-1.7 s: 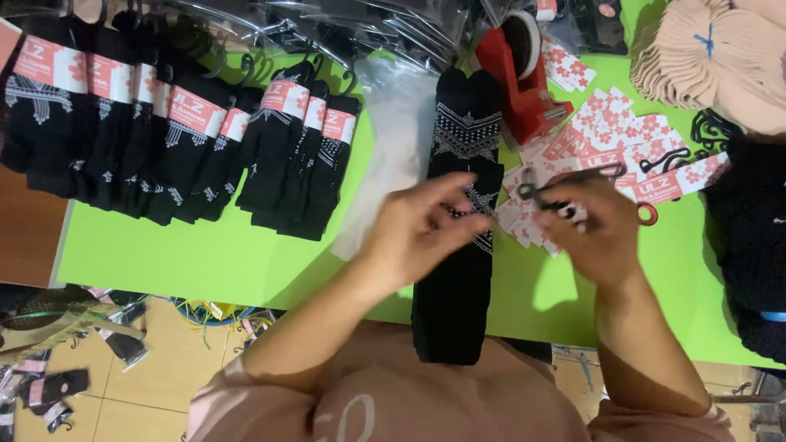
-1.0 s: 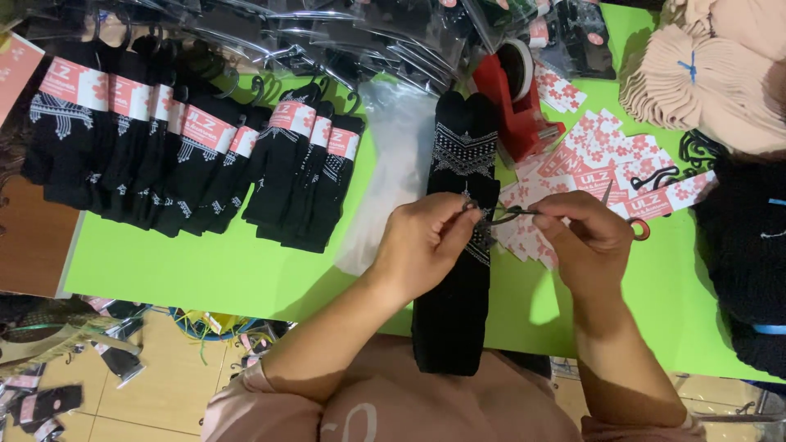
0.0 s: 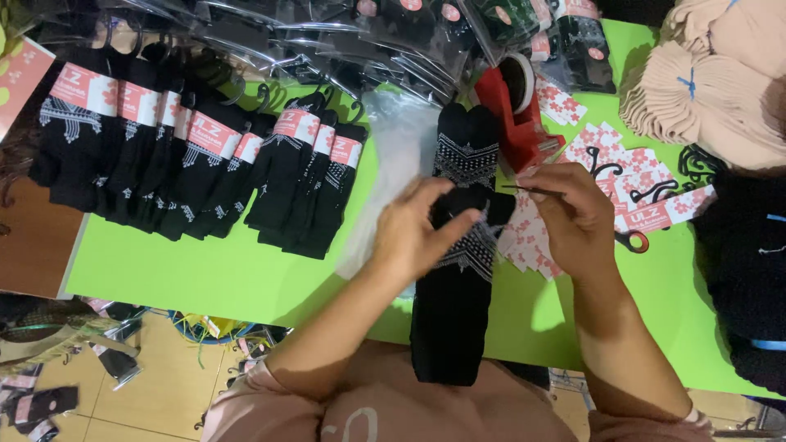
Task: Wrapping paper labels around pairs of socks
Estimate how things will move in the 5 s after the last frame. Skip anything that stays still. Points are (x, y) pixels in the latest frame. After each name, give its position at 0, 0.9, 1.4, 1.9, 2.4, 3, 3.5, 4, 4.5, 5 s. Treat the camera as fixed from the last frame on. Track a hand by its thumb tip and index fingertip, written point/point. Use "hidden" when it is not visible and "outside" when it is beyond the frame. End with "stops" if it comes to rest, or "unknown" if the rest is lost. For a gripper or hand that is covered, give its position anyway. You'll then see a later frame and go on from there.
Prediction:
black patterned sock pair: (457, 280) (454, 274) (455, 275) (455, 275) (455, 275) (455, 275) (479, 209) (464, 200) (463, 202) (457, 198)
pink floral paper label: hidden hidden hidden hidden (545, 211) (458, 216) (472, 206) (462, 241) stops
red and black scissors: (624, 233) (593, 238) (596, 235) (601, 230) stops
left hand: (475, 219)/(452, 191) (457, 215)/(439, 170) (477, 266)/(474, 205) (435, 247)/(436, 213) (471, 259)/(455, 209) (411, 222)/(427, 213) (450, 212)/(445, 176) (427, 251)/(443, 251) (453, 252)/(463, 223) (449, 255)/(461, 232)
right hand: (534, 187)/(523, 180) (594, 207)/(576, 197) (571, 217)/(563, 213) (546, 213)/(547, 190) (533, 207)/(518, 188) (495, 218)/(486, 210) (517, 206)/(519, 181) (516, 247)/(510, 246) (473, 244)/(473, 222) (543, 139)/(543, 133)

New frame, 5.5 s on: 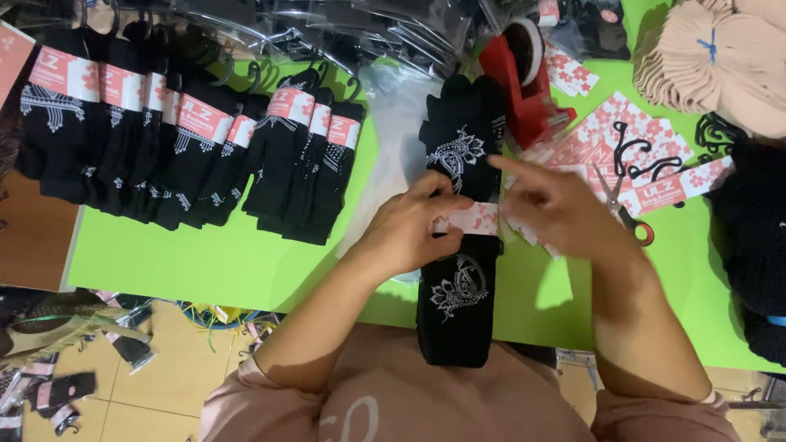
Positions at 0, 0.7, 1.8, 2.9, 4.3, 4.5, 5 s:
black patterned sock pair: (464, 179) (369, 141) (273, 152) stops
black patterned sock pair: (458, 295) (458, 295) (461, 258) stops
pink floral paper label: (468, 219) (375, 111) (272, 101) stops
pink floral paper label: hidden hidden hidden hidden (538, 220) (462, 208) (465, 205)
black plastic hook: (628, 146) (628, 146) (628, 146) (541, 164) hidden hidden hidden
left hand: (456, 235)/(470, 211) (358, 158)/(343, 122) (430, 175)/(446, 150) (486, 202)/(473, 191) (489, 257)/(477, 201) (428, 206)/(416, 175) (441, 208)/(430, 199)
right hand: (514, 196)/(501, 159) (518, 116)/(515, 83) (466, 292)/(447, 280) (542, 165)/(535, 172) (564, 220)/(537, 200) (509, 224)/(501, 189) (485, 212)/(502, 179)

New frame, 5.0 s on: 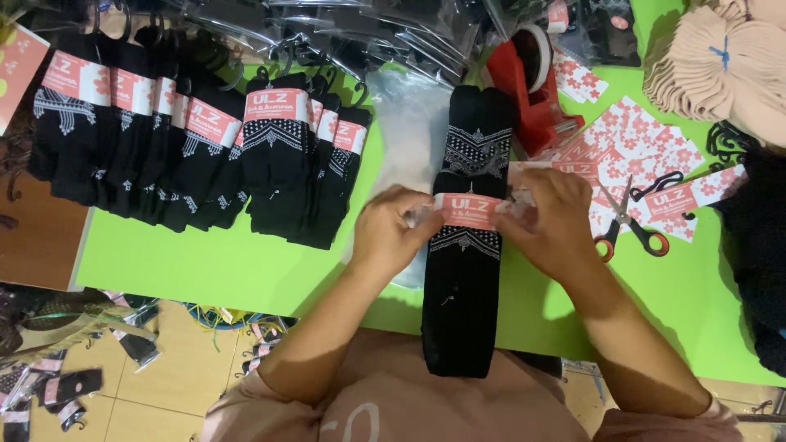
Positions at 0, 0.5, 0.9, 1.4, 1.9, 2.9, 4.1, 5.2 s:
black patterned sock pair: (464, 268) (495, 229) (471, 187) (468, 186) stops
pink floral paper label: (469, 211) (489, 190) (465, 226) stops
left hand: (445, 214)/(434, 205) (445, 219)/(461, 206) (452, 251)/(457, 237) (461, 249)/(467, 220) (461, 250)/(470, 222) (458, 239)/(467, 215) (458, 242)/(470, 216) (463, 243)/(470, 214)
right hand: (490, 218)/(507, 186) (548, 231)/(540, 237) (513, 232)/(502, 227) (478, 234)/(477, 210) (579, 129)/(578, 131) (547, 107)/(540, 100) (546, 86)/(540, 89) (597, 128)/(587, 130)

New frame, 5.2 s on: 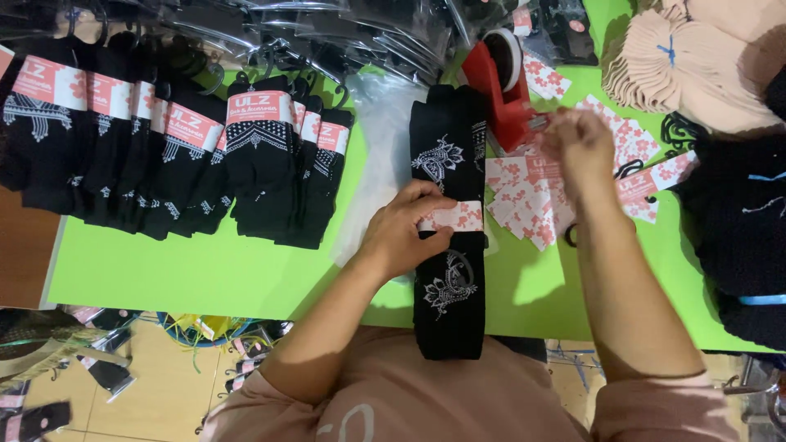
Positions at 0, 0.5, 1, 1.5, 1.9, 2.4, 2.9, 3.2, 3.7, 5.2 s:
black patterned sock pair: (447, 176) (447, 175) (443, 174) (287, 155) (256, 147) stops
black patterned sock pair: (448, 292) (448, 292) (448, 292) (448, 292) (450, 227) (460, 200) (457, 258) (457, 257) (457, 257) (451, 253)
pink floral paper label: (453, 216) (452, 216) (450, 215) (283, 112) (250, 100) stops
black plastic hook: (629, 169) (629, 169) (629, 169) (629, 169) (629, 169) (629, 169) (629, 169) (607, 181) hidden hidden
left hand: (449, 234)/(453, 205) (447, 233)/(451, 206) (437, 220)/(447, 197) (277, 137)/(267, 123) (293, 142)/(266, 114) (453, 176)/(425, 126) (414, 190)/(438, 149) (448, 225)/(454, 194) (438, 225)/(419, 199) (453, 194)/(433, 165)
right hand: (564, 121)/(555, 124) (511, 176)/(497, 172) (485, 218)/(455, 204) (482, 102)/(476, 81) (471, 98)/(467, 86) (506, 70)/(498, 55) (468, 287)/(448, 274) (611, 182)/(602, 155) (651, 169)/(654, 158) (529, 176)/(522, 158)

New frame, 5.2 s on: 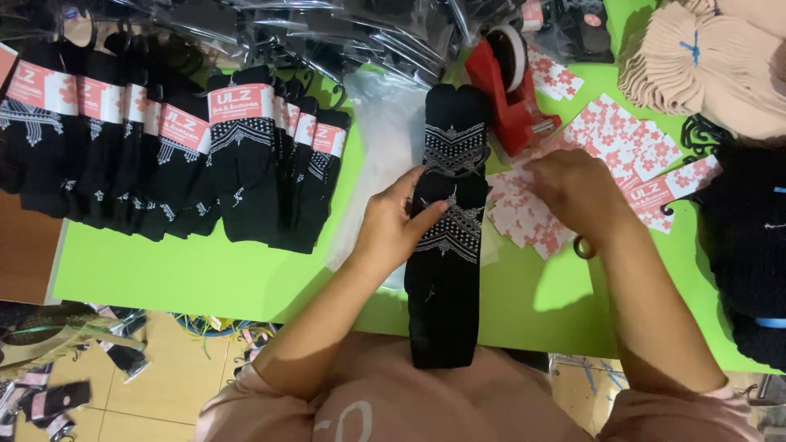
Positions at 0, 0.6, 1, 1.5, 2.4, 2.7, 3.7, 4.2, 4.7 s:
black patterned sock pair: (445, 264) (446, 265) (446, 265) (446, 265) (455, 180) (454, 176) (454, 181) (455, 184) (451, 191)
pink floral paper label: hidden (543, 189) (448, 209) (450, 209) (449, 223) (444, 223) (448, 228) (447, 230) (418, 204)
left hand: (446, 203)/(428, 172) (454, 246)/(435, 185) (394, 208)/(392, 183) (427, 216)/(419, 201) (434, 244)/(441, 215) (442, 241)/(449, 209) (441, 246)/(452, 221) (445, 244)/(456, 222) (390, 222)/(406, 170)
right hand: (532, 182)/(525, 163) (536, 184)/(527, 181) (500, 211)/(496, 196) (471, 212)/(483, 177) (464, 230)/(460, 208) (462, 231)/(460, 212) (555, 131)/(546, 137) (470, 221)/(460, 162) (483, 212)/(466, 161)

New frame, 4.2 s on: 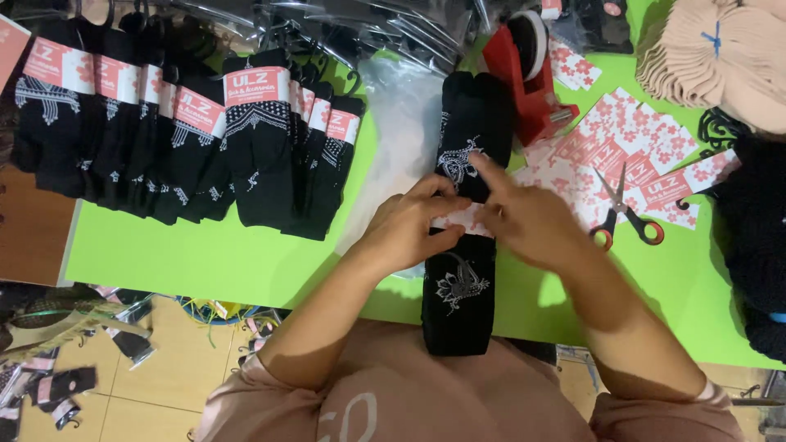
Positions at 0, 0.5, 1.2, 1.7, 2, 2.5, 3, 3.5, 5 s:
black patterned sock pair: (473, 172) (475, 176) (246, 131) stops
black patterned sock pair: (459, 295) (459, 295) (469, 210) (464, 247) (461, 257) stops
pink floral paper label: (464, 219) (442, 189) (249, 81) stops
black plastic hook: hidden hidden hidden hidden hidden hidden hidden (663, 151) (534, 151)
left hand: (460, 233)/(471, 211) (409, 208)/(425, 156) (322, 132)/(299, 99) (431, 176)/(454, 157) (478, 231)/(488, 178) (478, 239)/(489, 195) (478, 241)/(487, 196) (481, 232)/(489, 194) (476, 201)/(456, 179)
right hand: (485, 211)/(477, 151) (501, 201)/(487, 148) (504, 77)/(492, 64) (495, 262)/(479, 253) (507, 268)/(490, 254) (706, 148)/(738, 124) (731, 128)/(735, 122) (672, 170)/(676, 148) (528, 159)/(523, 149)

